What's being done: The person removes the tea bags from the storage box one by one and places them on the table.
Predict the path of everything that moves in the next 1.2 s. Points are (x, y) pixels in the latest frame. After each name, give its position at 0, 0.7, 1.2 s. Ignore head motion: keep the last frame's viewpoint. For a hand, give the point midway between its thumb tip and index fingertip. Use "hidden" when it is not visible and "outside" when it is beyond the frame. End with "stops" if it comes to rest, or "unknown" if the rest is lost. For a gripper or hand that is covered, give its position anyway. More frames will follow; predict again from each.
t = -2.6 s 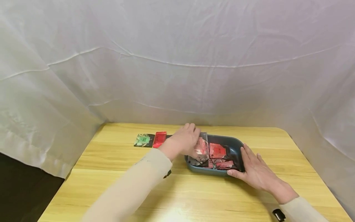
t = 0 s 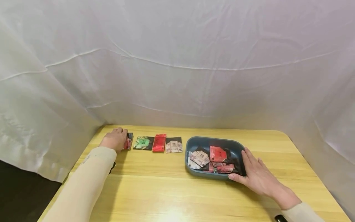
left hand: (124, 141) (126, 138) (129, 135)

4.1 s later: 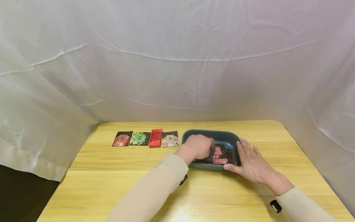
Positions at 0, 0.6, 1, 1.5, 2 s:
bright red and black tea bag: (210, 154) (212, 153) (213, 149) (212, 148) (208, 138)

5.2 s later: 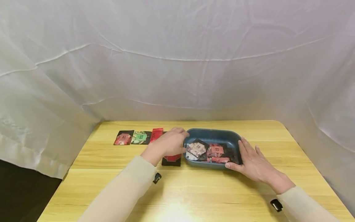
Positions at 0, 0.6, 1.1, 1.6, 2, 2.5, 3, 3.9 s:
beige floral tea bag: (197, 149) (201, 152) (201, 152) (202, 151) (203, 151) (205, 152) (209, 149) (188, 145)
left hand: (189, 143) (203, 145) (203, 146) (201, 147) (197, 154) (202, 150) (208, 147) (187, 146)

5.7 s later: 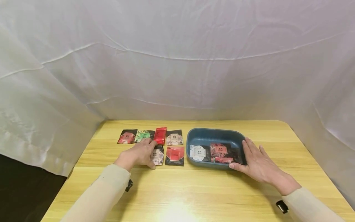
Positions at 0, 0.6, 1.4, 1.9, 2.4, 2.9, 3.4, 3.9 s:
white and black tea bag: (199, 153) (199, 153) (199, 153) (206, 154) (207, 151) (209, 150) (209, 144) (199, 140)
left hand: (158, 155) (158, 157) (202, 149) (204, 150) (208, 150) (207, 149) (207, 145) (197, 141)

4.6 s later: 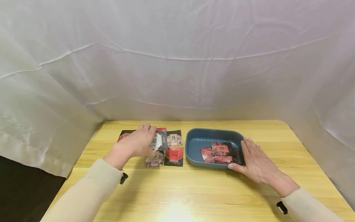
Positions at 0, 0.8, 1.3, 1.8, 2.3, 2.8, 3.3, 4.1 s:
white and black tea bag: (159, 141) (134, 152) (135, 154) stops
left hand: (157, 142) (132, 151) (133, 154) (136, 155) (136, 156) (137, 156) (139, 150) (197, 143)

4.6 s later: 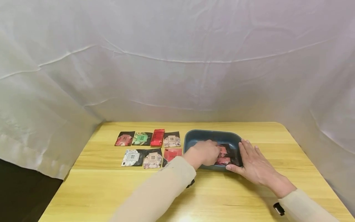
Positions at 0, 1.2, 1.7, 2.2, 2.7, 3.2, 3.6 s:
pink-red floral tea bag: (222, 150) (204, 150) (205, 150) (205, 151) (208, 146) (207, 145) (194, 146)
left hand: (219, 155) (202, 149) (203, 149) (203, 152) (207, 147) (206, 147) (193, 147)

